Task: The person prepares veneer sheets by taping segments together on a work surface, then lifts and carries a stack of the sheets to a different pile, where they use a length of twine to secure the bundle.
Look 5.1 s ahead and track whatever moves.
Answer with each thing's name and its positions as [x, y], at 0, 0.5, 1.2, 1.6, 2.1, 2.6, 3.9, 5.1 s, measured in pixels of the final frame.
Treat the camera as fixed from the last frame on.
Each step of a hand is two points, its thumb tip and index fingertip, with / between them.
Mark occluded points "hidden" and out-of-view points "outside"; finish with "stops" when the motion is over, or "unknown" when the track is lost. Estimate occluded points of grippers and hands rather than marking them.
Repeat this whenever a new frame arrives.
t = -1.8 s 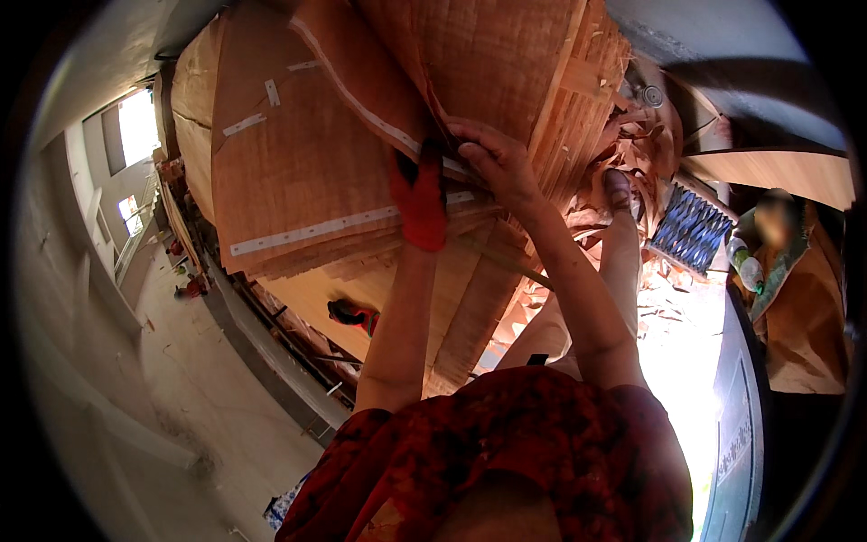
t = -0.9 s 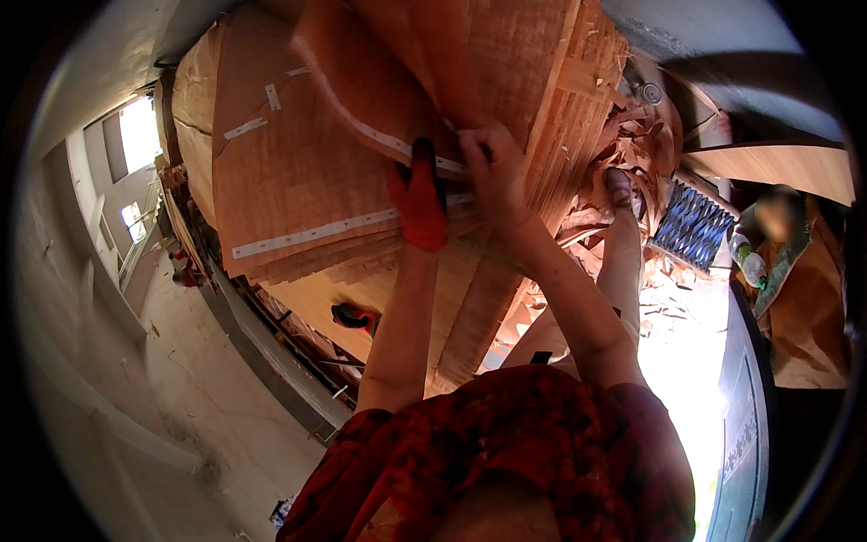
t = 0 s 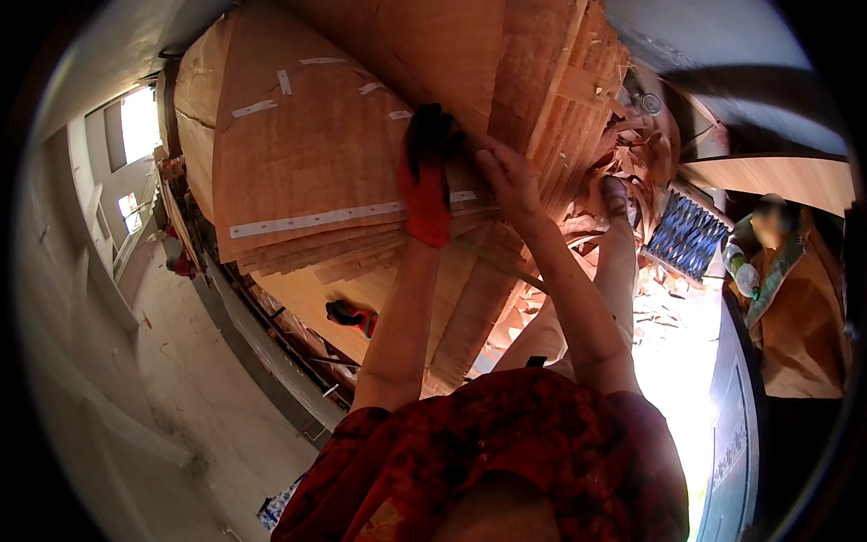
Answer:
stack of wood veneer sheets: [352, 135] [328, 140] [313, 130] [297, 133] [281, 144] [267, 158] [281, 172] [281, 175]
left hand: [430, 142]/[427, 112] [409, 152]/[405, 117] [352, 321]/[274, 294] [294, 291]/[197, 271] [307, 229]/[270, 191] [340, 197]/[297, 186] [344, 206]/[305, 197] [346, 208]/[305, 201]
right hand: [480, 159]/[472, 135] [456, 163]/[448, 134] [393, 176]/[384, 139] [372, 177]/[372, 138] [391, 180]/[390, 140] [383, 193]/[375, 152] [416, 183]/[414, 168] [404, 198]/[395, 172]

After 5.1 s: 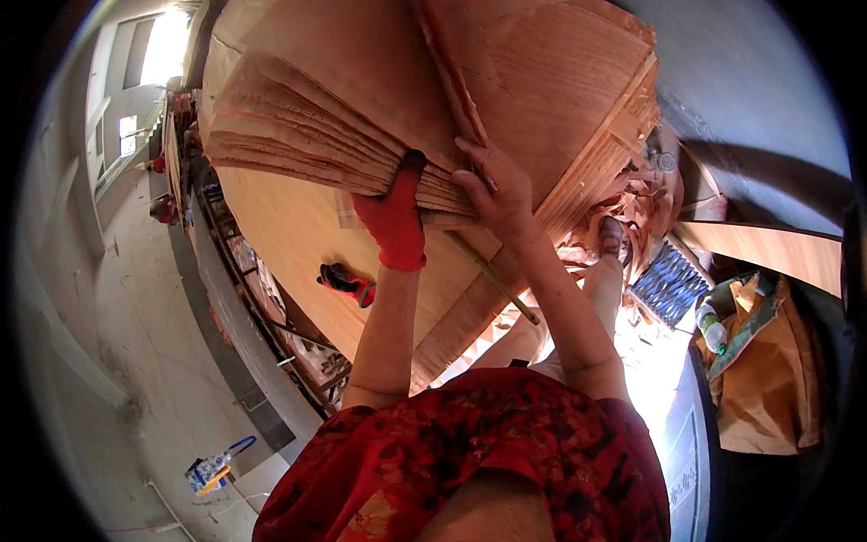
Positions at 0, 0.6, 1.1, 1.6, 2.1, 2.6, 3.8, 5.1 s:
right hand: [465, 170]/[466, 144] [461, 175]/[465, 139] [495, 160]/[486, 151] [492, 160]/[483, 143] [513, 152]/[523, 126] [454, 190]/[457, 150] [467, 172]/[476, 148] [491, 163]/[480, 153]

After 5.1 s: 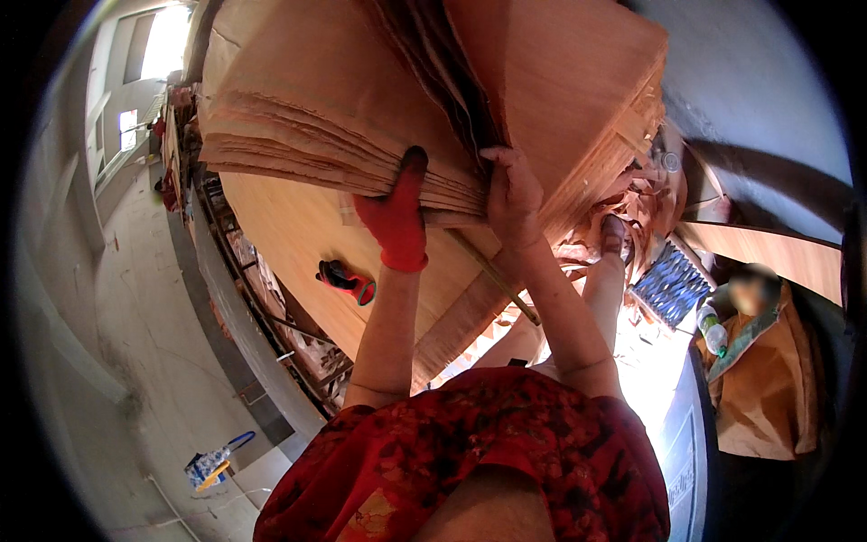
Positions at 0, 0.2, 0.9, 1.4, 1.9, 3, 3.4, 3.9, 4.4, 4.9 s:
stack of wood veneer sheets: [359, 108] [359, 109] [368, 108] [371, 103] [376, 105] [376, 105] [377, 104] [361, 113] stops
right hand: [494, 162]/[482, 151] [489, 162]/[484, 139] [513, 154]/[509, 138] [501, 157]/[506, 132] [511, 153]/[511, 133] [534, 148]/[533, 141] [524, 149]/[504, 146] [473, 174]/[476, 140] [463, 180]/[463, 146] [476, 164]/[467, 140]

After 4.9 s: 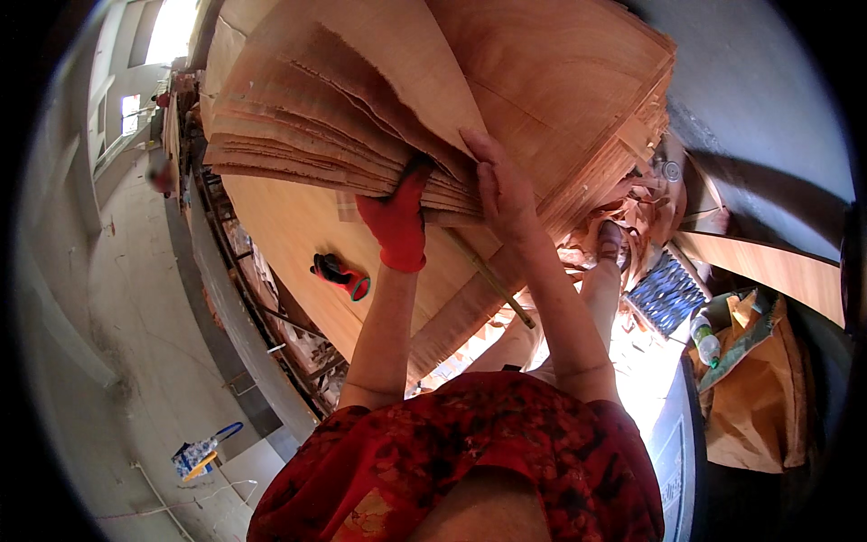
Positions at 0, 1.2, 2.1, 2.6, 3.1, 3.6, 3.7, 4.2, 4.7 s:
stack of wood veneer sheets: [359, 108] [373, 98] [387, 109] [422, 160] [418, 186] [443, 190] [432, 199] [371, 230] [349, 264]
left hand: [426, 166]/[384, 141] [435, 154]/[389, 131] [468, 146]/[402, 115] [396, 233]/[399, 202] [376, 401]/[377, 399] [444, 415]/[450, 408] [455, 410]/[460, 401] [466, 354]/[468, 342] [410, 363]/[405, 344]
right hand: [478, 163]/[470, 139] [499, 158]/[509, 128] [562, 155]/[568, 123] [591, 145]/[568, 129] [611, 111]/[601, 110] [598, 106]/[594, 103] [584, 103]/[580, 98] [404, 89]/[405, 70] [366, 135]/[353, 91]

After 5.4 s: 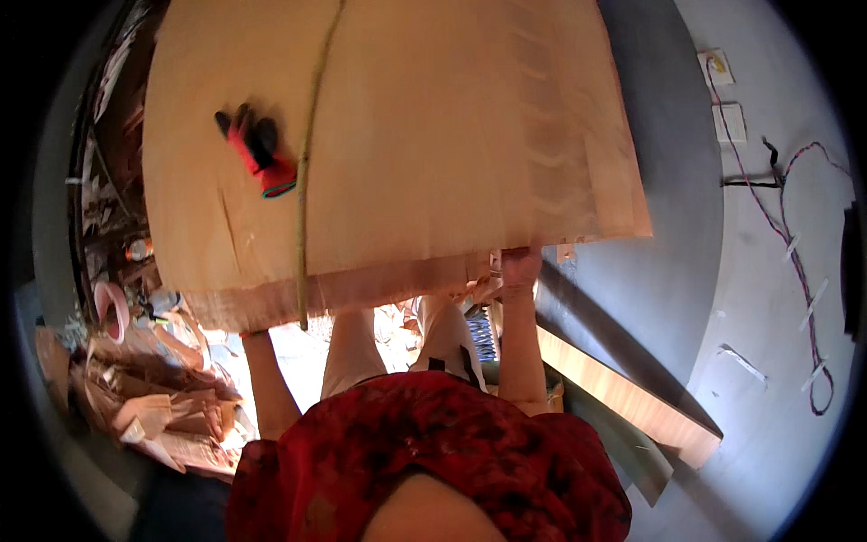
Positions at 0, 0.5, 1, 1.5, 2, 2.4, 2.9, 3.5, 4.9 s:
stack of wood veneer sheets: [393, 142] [413, 157] [415, 158] [418, 148] [385, 160] [380, 138] [336, 121] [339, 129] [339, 129]
red and black work glove: [257, 150] [257, 150] [257, 150] [257, 150] [257, 150] [257, 150] [257, 150] [257, 150] [333, 362]
right hand: [541, 235]/[534, 221] [531, 227]/[539, 224] [533, 214]/[539, 213] [535, 195]/[538, 195] [528, 172]/[517, 168] [538, 209]/[538, 203] [504, 192]/[513, 174] [408, 190]/[410, 180] [343, 358]/[338, 334]

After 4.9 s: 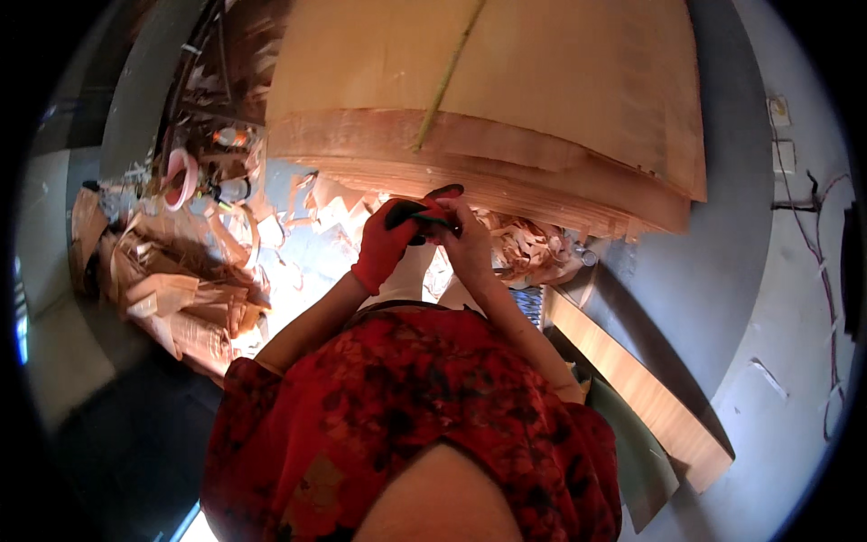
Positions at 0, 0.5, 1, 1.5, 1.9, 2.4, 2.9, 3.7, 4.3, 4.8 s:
red and black work glove: [433, 214] [370, 233] [302, 215] [268, 220] [276, 203] [262, 202] [243, 184] [208, 213] [239, 157] hidden
long thin wooden stick: [451, 68] [451, 68] [451, 68] [451, 68] [451, 68] [451, 68] [451, 68] [451, 68] [451, 68] outside
left hand: [417, 220]/[421, 213] [356, 246]/[364, 230] [287, 225]/[291, 214] [272, 235]/[270, 224] [286, 239]/[286, 223] [279, 244]/[277, 231] [280, 242]/[273, 227] [263, 272]/[256, 265] [279, 236]/[272, 224] [316, 239]/[311, 214]
right hand: [434, 229]/[439, 204] [410, 227]/[407, 210] [332, 228]/[329, 232] [287, 208]/[282, 203] [294, 196]/[288, 187] [277, 180]/[271, 170] [238, 151]/[222, 149] [182, 171]/[169, 195] [218, 111]/[202, 119] [391, 115]/[416, 89]

